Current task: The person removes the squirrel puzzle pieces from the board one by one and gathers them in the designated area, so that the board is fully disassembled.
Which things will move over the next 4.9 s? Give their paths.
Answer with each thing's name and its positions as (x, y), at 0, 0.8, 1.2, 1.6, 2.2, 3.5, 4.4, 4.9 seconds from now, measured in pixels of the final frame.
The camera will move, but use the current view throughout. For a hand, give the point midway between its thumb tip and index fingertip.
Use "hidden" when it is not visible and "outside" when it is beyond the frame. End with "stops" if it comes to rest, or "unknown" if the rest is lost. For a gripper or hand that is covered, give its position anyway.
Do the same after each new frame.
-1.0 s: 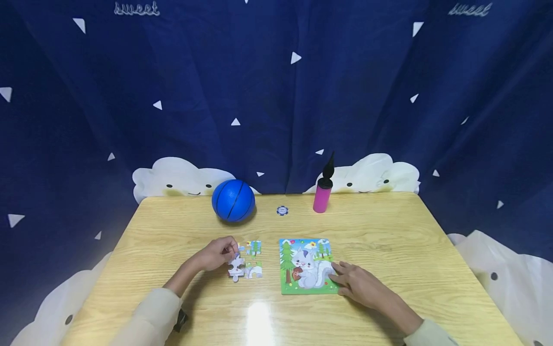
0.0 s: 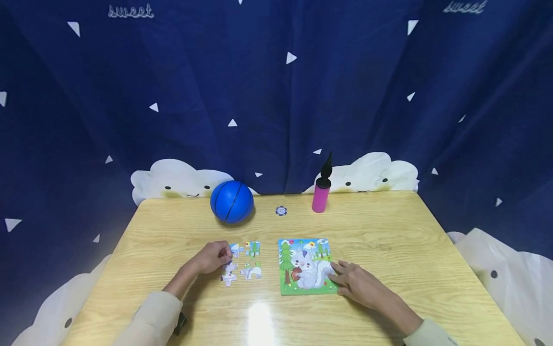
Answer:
tree and squirrel face puzzle piece: (291, 263) (291, 263) (291, 263) (291, 263) (296, 264) (295, 262) (295, 258) (256, 255)
left hand: (232, 257) (272, 250) (289, 255) (295, 256) (298, 257) (297, 258) (297, 254) (262, 246)
right hand: (336, 284) (335, 283) (335, 283) (336, 283) (335, 283) (308, 290) stops

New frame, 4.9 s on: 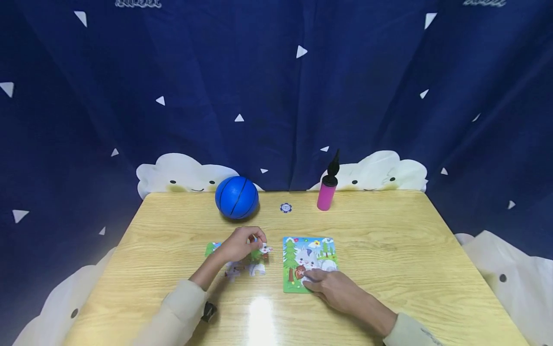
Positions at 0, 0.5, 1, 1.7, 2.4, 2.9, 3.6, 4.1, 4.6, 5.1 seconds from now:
tree and squirrel face puzzle piece: (260, 252) (218, 263) (210, 270) stops
left hand: (266, 244) (224, 253) (215, 261) (217, 254) (272, 244) (313, 263) (325, 272) (323, 269) (329, 266) (330, 265)
right hand: (309, 286) (309, 286) (309, 287) (309, 287) (325, 281) (339, 280) stops

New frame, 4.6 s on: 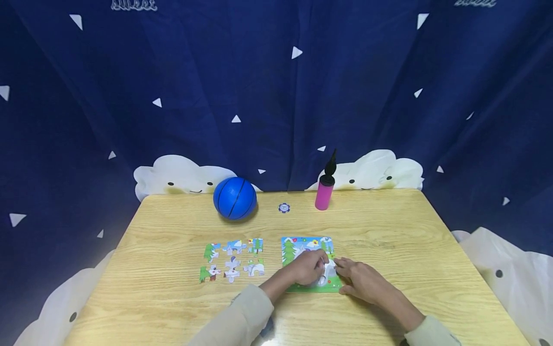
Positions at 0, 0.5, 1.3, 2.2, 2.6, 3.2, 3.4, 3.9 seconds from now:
squirrel tail and grass corner puzzle piece: (329, 277) (328, 276) (276, 278) (258, 290) stops
left hand: (327, 265) (329, 264) (279, 265) (259, 278) (269, 268) (305, 270) stops

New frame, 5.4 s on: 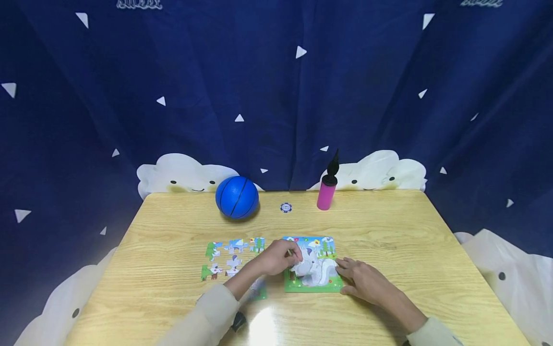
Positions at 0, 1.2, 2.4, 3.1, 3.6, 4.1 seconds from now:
squirrel feet puzzle piece: (303, 268) (233, 287) (232, 293) stops
left hand: (301, 260) (233, 279) (278, 265) (297, 266) (298, 270) (298, 262)

